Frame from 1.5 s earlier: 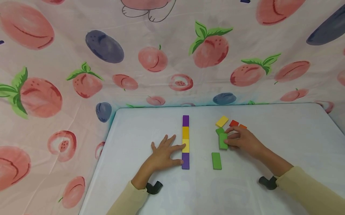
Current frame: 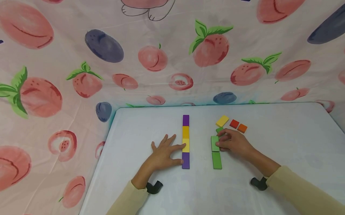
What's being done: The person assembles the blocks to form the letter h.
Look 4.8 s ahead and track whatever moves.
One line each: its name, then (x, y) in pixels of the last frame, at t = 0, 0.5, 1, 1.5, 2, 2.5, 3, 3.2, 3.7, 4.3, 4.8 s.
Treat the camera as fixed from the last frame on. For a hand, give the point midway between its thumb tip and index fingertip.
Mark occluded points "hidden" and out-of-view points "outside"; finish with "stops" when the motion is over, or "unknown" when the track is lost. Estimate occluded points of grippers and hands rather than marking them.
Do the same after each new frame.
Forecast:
right hand: (217, 140) (216, 140) (217, 141) (217, 140) (217, 143) (217, 143) (217, 143) (217, 143) (217, 144) (222, 131) (224, 118)

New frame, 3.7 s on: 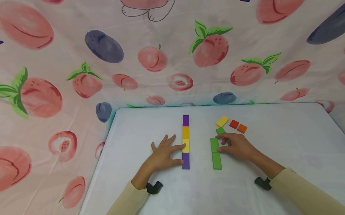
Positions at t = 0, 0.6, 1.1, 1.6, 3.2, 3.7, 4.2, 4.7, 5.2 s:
long yellow block: (222, 121) (222, 121) (222, 121) (222, 121) (223, 123) (218, 123) (209, 122) (200, 125) (197, 127)
right hand: (217, 144) (222, 131) (224, 118) (224, 119) (225, 123) (221, 123) (212, 123) (202, 126) (200, 127)

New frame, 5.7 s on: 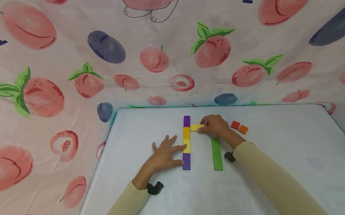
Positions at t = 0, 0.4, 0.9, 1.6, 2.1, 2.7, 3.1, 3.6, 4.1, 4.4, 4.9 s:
right hand: (201, 128) (203, 127) (202, 126) (203, 127) (203, 127) (203, 127) (203, 127) (208, 122) (219, 124) (222, 128) (223, 132)

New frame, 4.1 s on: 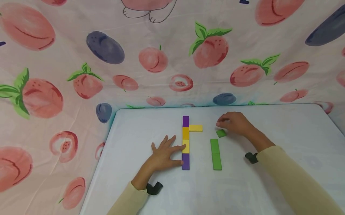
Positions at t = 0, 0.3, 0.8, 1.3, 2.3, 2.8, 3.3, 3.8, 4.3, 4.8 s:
small green square block: (221, 133) (221, 133) (221, 133) (221, 133) (214, 130) (209, 130) (206, 129) stops
right hand: (218, 123) (221, 128) (222, 132) (223, 134) (213, 128) (210, 129) stops

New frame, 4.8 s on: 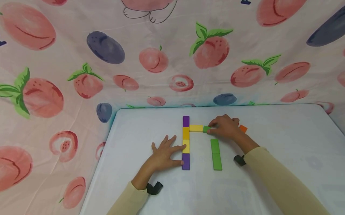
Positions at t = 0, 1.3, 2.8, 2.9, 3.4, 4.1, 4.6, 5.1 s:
small red square block: (236, 125) (236, 125) (236, 125) (236, 125) (234, 125) (234, 126) (230, 126) (223, 128)
right hand: (209, 129) (209, 129) (233, 118) (234, 119) (236, 123) (235, 125) (230, 124) (224, 126)

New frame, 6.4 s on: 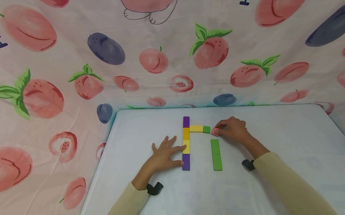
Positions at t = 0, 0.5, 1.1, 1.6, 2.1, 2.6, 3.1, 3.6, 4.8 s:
right hand: (216, 130) (216, 129) (216, 129) (216, 129) (216, 129) (216, 129) (217, 127) (216, 141) (241, 132)

